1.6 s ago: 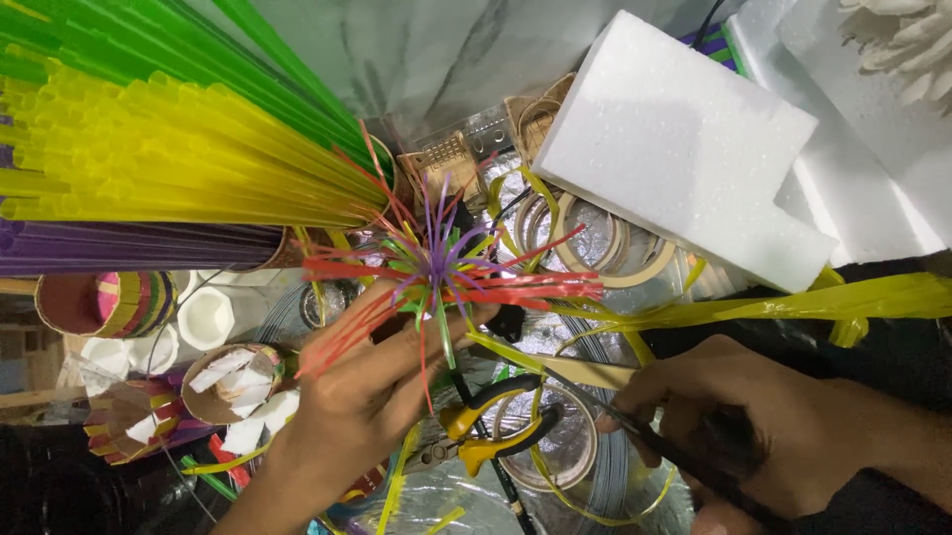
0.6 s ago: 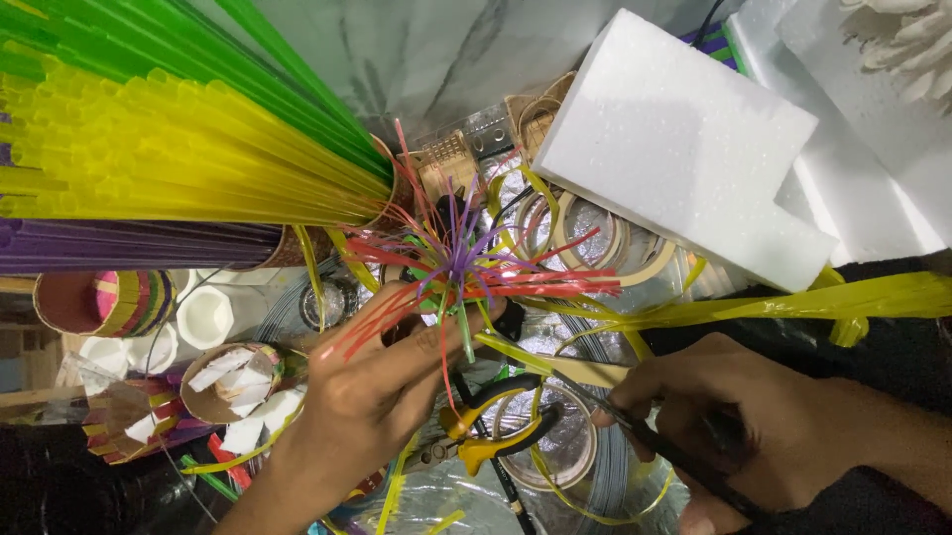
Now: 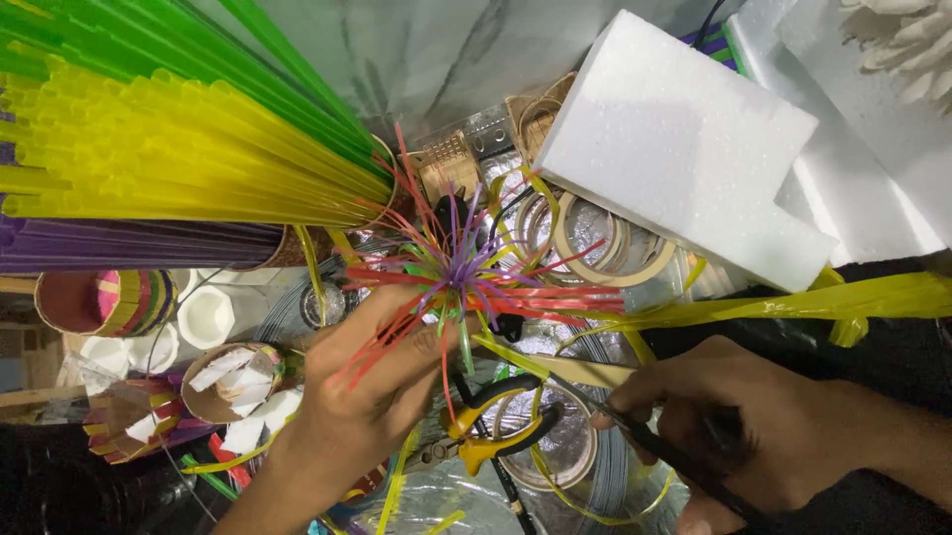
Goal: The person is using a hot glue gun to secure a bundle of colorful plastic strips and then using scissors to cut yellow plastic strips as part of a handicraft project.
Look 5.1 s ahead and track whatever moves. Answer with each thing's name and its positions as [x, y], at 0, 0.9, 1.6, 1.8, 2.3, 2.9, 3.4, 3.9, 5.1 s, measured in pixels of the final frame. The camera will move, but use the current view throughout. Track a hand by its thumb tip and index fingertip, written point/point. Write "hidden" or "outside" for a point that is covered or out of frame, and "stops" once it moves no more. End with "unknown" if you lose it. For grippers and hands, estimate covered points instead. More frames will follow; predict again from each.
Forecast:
multicolored plastic straw flower with yellow stem: [455, 291] [451, 284] [458, 289] [460, 286] [463, 284] [470, 286] [469, 281] [471, 284] [437, 349]
black-handled scissors: [650, 440] [647, 437] [647, 435] [646, 435] [643, 434] [641, 435] [642, 435] [644, 436] [623, 457]
left hand: [448, 347]/[459, 323] [446, 341]/[476, 309] [447, 337]/[474, 309] [449, 337]/[479, 310] [449, 346]/[466, 317] [456, 346]/[480, 313] [450, 342]/[478, 309] [451, 339]/[481, 313] [432, 370]/[424, 375]
right hand: [668, 528]/[594, 429] [672, 522]/[603, 411] [668, 523]/[598, 414] [665, 522]/[602, 416] [669, 522]/[599, 424] [662, 522]/[594, 433] [668, 520]/[589, 433] [668, 522]/[596, 431] [656, 528]/[604, 419]

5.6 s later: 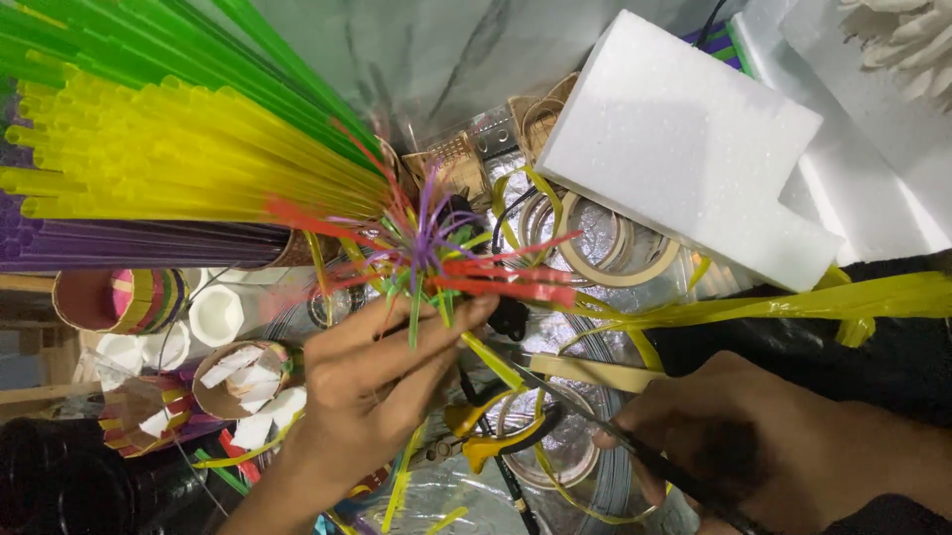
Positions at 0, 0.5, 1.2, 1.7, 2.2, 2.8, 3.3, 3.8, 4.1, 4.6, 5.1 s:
multicolored plastic straw flower with yellow stem: [418, 270] [408, 262] [417, 265] [421, 264] [424, 265] [430, 271] [427, 266] [434, 251] [471, 279] [513, 328] [511, 323]
black-handled scissors: [635, 446] [639, 442] [642, 439] [641, 439] [641, 438] [642, 439] [640, 438] [650, 424] [647, 360] [534, 299] [538, 313]
left hand: [460, 339]/[475, 303] [454, 322]/[466, 286] [459, 326]/[471, 288] [463, 327]/[475, 288] [461, 328]/[469, 292] [464, 327]/[477, 294] [461, 329]/[471, 300] [466, 323]/[486, 292] [487, 348]/[515, 341] [515, 383]/[542, 399] [529, 372]/[544, 410]
right hand: [650, 521]/[616, 431] [662, 513]/[630, 404] [660, 530]/[611, 411] [670, 526]/[599, 414] [665, 523]/[600, 416] [660, 526]/[602, 411] [660, 524]/[595, 417] [663, 511]/[606, 406] [640, 465]/[636, 338] [521, 384]/[551, 337] [521, 369]/[522, 310]

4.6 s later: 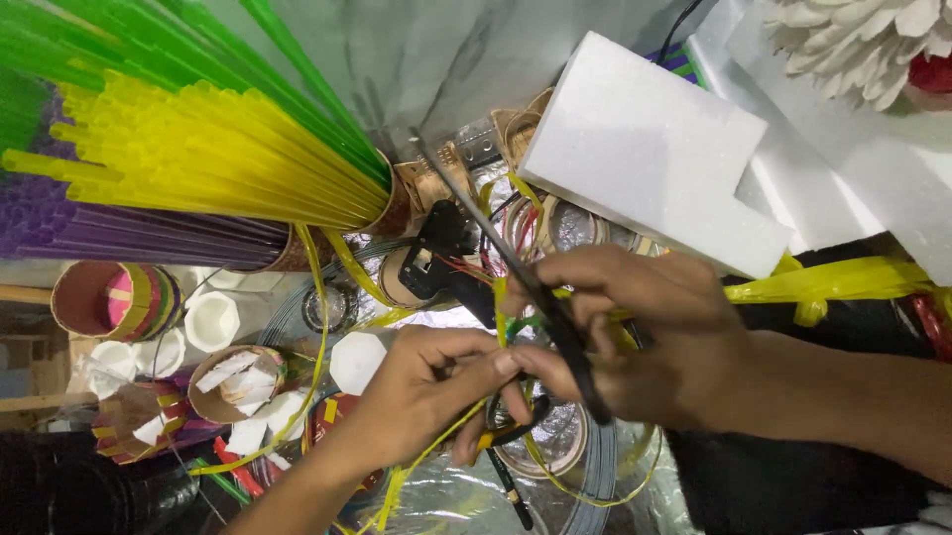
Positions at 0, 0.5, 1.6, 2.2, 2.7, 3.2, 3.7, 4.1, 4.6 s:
multicolored plastic straw flower with yellow stem: [509, 312] [506, 309] [383, 245] [387, 248] [365, 347] [392, 343] [381, 286] [408, 309] [419, 326]
black-handled scissors: [528, 282] [532, 297] [610, 372] [622, 371] [644, 415] [681, 400] [633, 375] [618, 385] [609, 379]
left hand: [512, 363]/[537, 380] [524, 354]/[539, 391] [441, 308]/[443, 267] [436, 303]/[444, 266] [413, 293]/[413, 275] [450, 274]/[488, 252] [441, 257]/[457, 202] [477, 240]/[470, 208] [403, 312]/[451, 229]
right hand: [518, 362]/[545, 315] [517, 350]/[518, 293] [688, 462]/[598, 381] [707, 435]/[612, 406] [682, 470]/[628, 447] [697, 482]/[637, 421] [634, 448]/[612, 375] [617, 466]/[603, 379] [608, 461]/[589, 370]

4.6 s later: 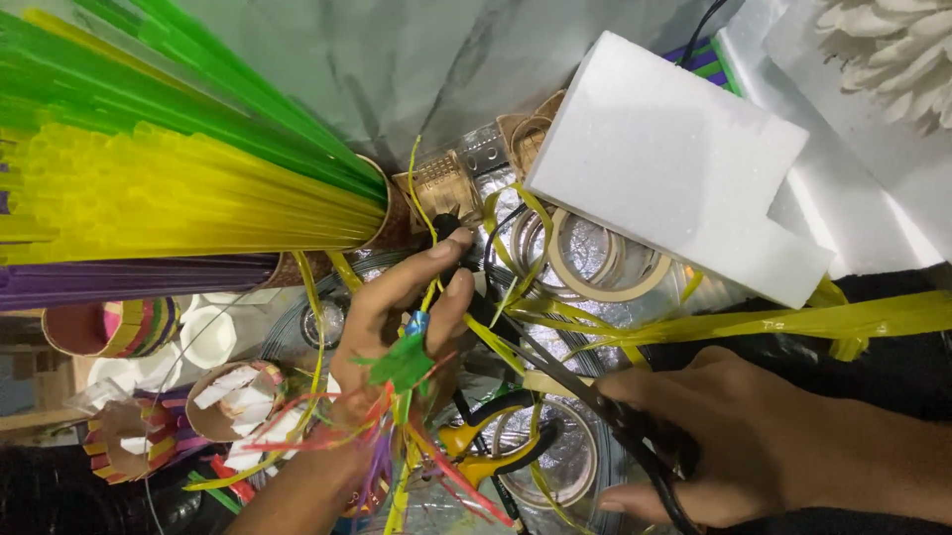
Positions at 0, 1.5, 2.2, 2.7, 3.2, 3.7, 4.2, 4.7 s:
multicolored plastic straw flower with yellow stem: [400, 374] [424, 385] [429, 388] [434, 386] stops
left hand: [378, 366]/[439, 260] [485, 315]/[466, 275] [488, 327]/[486, 295] [494, 322]/[495, 304] [497, 329]/[494, 313] [485, 339]/[479, 295] [494, 347]/[501, 305] [497, 345]/[503, 307]
right hand: [610, 508]/[591, 407] [603, 483]/[596, 391] [598, 478]/[594, 390] [600, 478]/[594, 391] [597, 479]/[593, 391] [601, 483]/[594, 397] stops

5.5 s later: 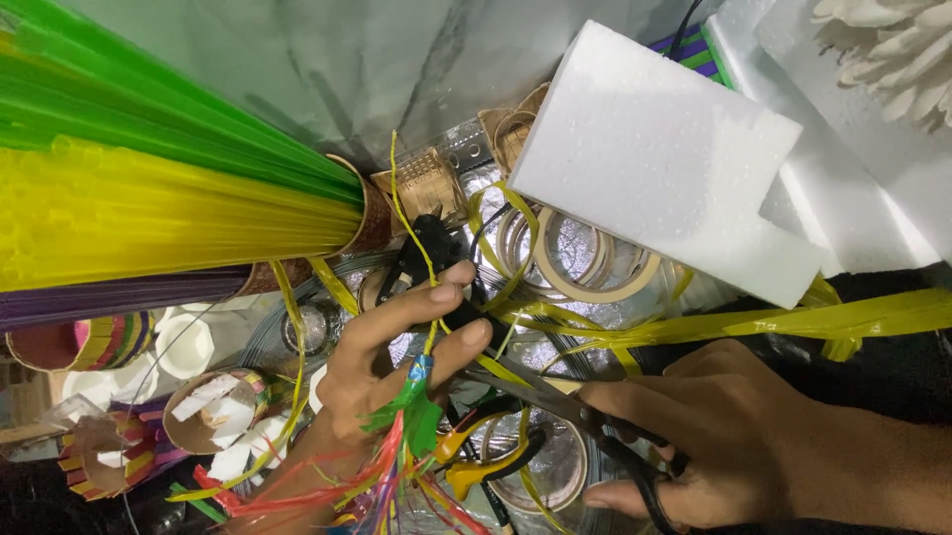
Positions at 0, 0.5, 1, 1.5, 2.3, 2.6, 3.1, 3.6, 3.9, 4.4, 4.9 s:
multicolored plastic straw flower with yellow stem: [409, 413] [409, 413] [409, 415] [409, 416] [406, 418] [407, 421] [408, 431] [400, 436] stops
left hand: [466, 364]/[479, 324] [472, 358]/[478, 322] [471, 364]/[479, 326] [473, 365]/[478, 325] [461, 371]/[477, 329] [457, 382]/[480, 331] [473, 361]/[473, 340] [472, 374]/[472, 345] [471, 377]/[469, 351] [476, 380]/[474, 355] [467, 368]/[468, 355]
right hand: [581, 497]/[576, 409] [584, 495]/[573, 405] [584, 496]/[572, 403] [586, 490]/[574, 401] [581, 485]/[564, 400] [585, 489]/[561, 397] [588, 494]/[567, 398] [586, 487]/[569, 400] [585, 482]/[567, 392] [584, 492]/[561, 398] [587, 471]/[566, 391]

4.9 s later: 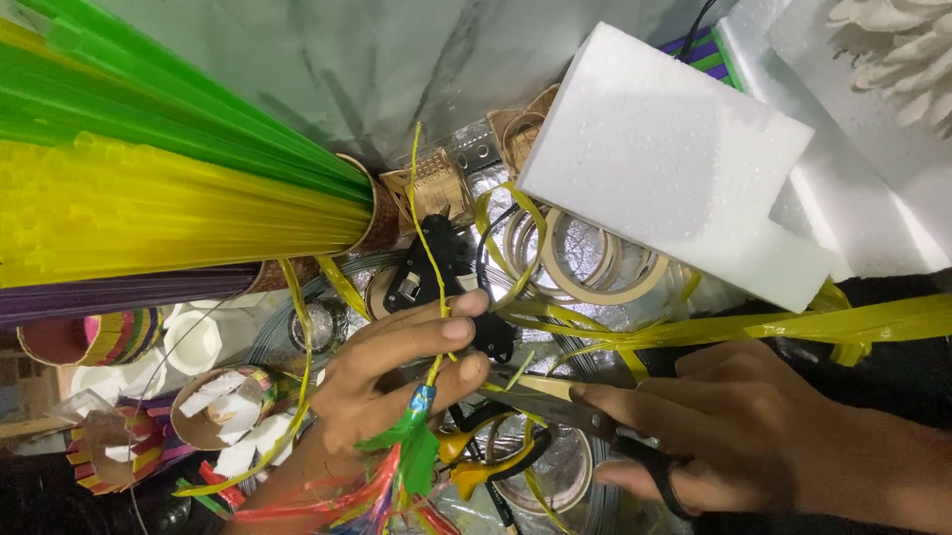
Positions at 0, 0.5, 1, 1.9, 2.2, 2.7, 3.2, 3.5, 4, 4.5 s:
multicolored plastic straw flower with yellow stem: [408, 441] [410, 444] [412, 449] [412, 460] [412, 460] [415, 455] stops
right hand: [594, 472]/[575, 392] [599, 442]/[581, 381] [594, 458]/[583, 386] [593, 479]/[580, 394] [596, 479]/[578, 394] [602, 456]/[582, 383] stops

